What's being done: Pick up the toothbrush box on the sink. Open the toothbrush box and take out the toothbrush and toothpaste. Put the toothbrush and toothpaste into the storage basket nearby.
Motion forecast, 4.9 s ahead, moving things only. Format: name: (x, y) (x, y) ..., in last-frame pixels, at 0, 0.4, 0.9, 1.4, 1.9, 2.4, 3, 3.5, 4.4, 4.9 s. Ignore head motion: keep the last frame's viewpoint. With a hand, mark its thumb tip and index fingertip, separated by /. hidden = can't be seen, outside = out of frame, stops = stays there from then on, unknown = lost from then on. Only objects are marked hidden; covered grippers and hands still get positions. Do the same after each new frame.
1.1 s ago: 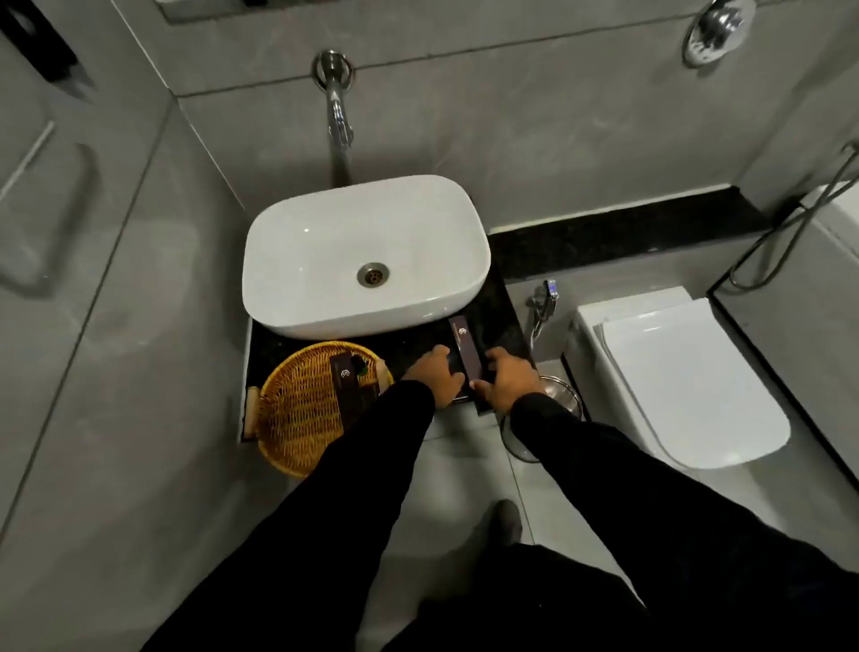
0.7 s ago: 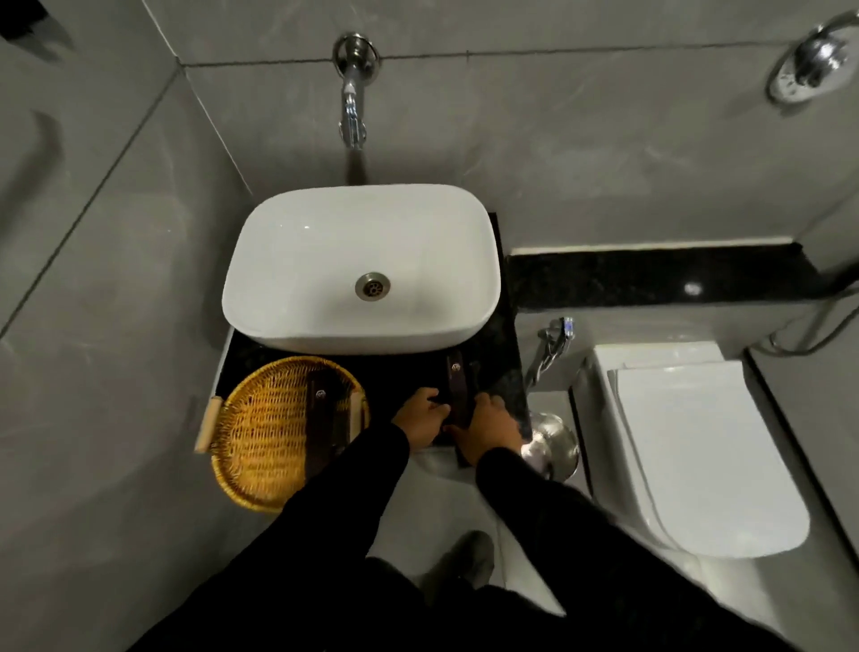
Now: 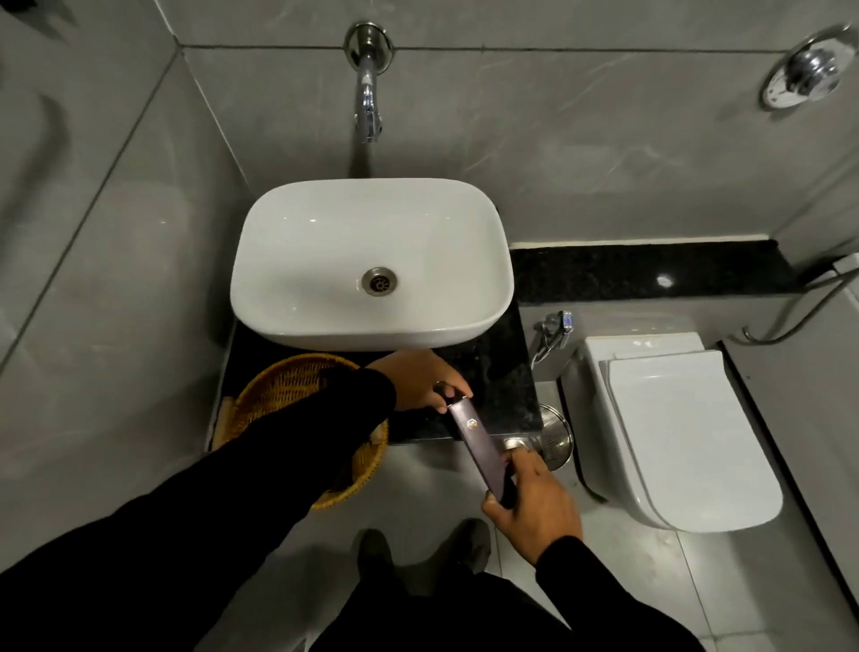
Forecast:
dark brown toothbrush box: (481, 448) (485, 461) (494, 439) (506, 438) (536, 428) (513, 421) (540, 393) (609, 318) (620, 444) (612, 408)
white toothbrush: hidden hidden hidden hidden hidden hidden (489, 396) (486, 380) (528, 396) (529, 403)
small blue and white toothpaste tube: hidden hidden hidden hidden hidden hidden (481, 409) (473, 410) (508, 414) (508, 414)
left hand: (443, 405)/(469, 389) (451, 409)/(478, 399) (473, 380)/(495, 373) (480, 374)/(499, 373) (492, 402)/(512, 395) (498, 393)/(503, 405) (492, 391)/(482, 400) (480, 384)/(476, 394) (517, 364)/(520, 384) (516, 358)/(514, 380)
right hand: (484, 500)/(504, 470) (485, 510)/(506, 478) (480, 489)/(509, 471) (499, 487)/(526, 457) (566, 465)/(555, 421) (557, 425)/(527, 379) (561, 422)/(561, 358) (631, 348)/(644, 356) (587, 444)/(615, 448) (593, 412)/(625, 412)

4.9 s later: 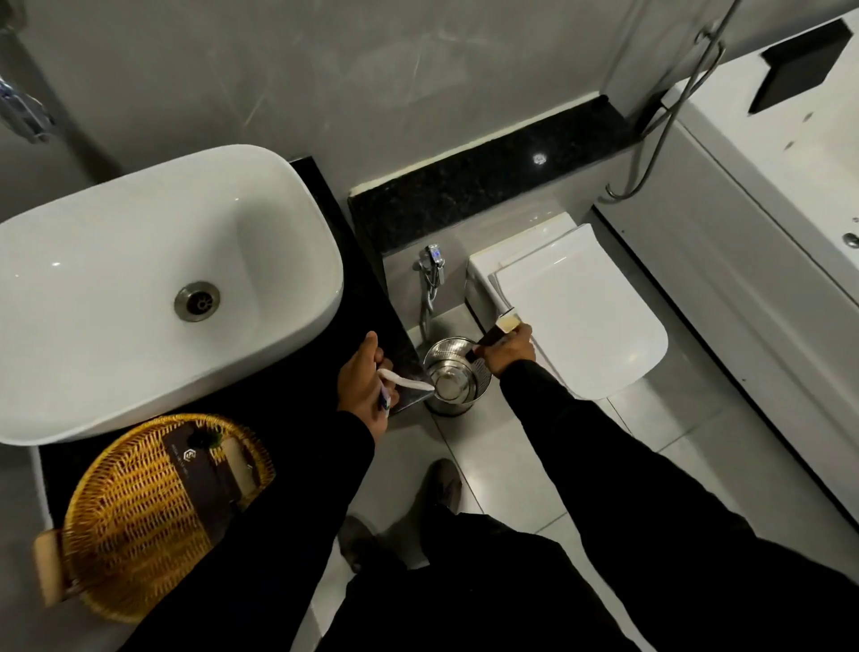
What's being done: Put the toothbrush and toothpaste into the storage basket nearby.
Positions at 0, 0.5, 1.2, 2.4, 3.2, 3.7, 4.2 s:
white toothbrush: (399, 380) (401, 414) (225, 501) (181, 525) (164, 527) (140, 541) (140, 541)
small blue and white toothpaste tube: (384, 399) (376, 426) (219, 523) (139, 508) (107, 544) stops
left hand: (373, 335)/(376, 363) (369, 348)/(374, 378) (183, 489)/(234, 475) (126, 513)/(133, 503) (123, 620)/(101, 644) (85, 600)/outside (98, 554)/(15, 552)
right hand: (477, 348)/(508, 333) (401, 348)/(407, 373) (227, 538)/(226, 535) (171, 524)/(181, 515) (165, 517)/(188, 501) (180, 503)/(150, 463) (216, 489)/(205, 466)

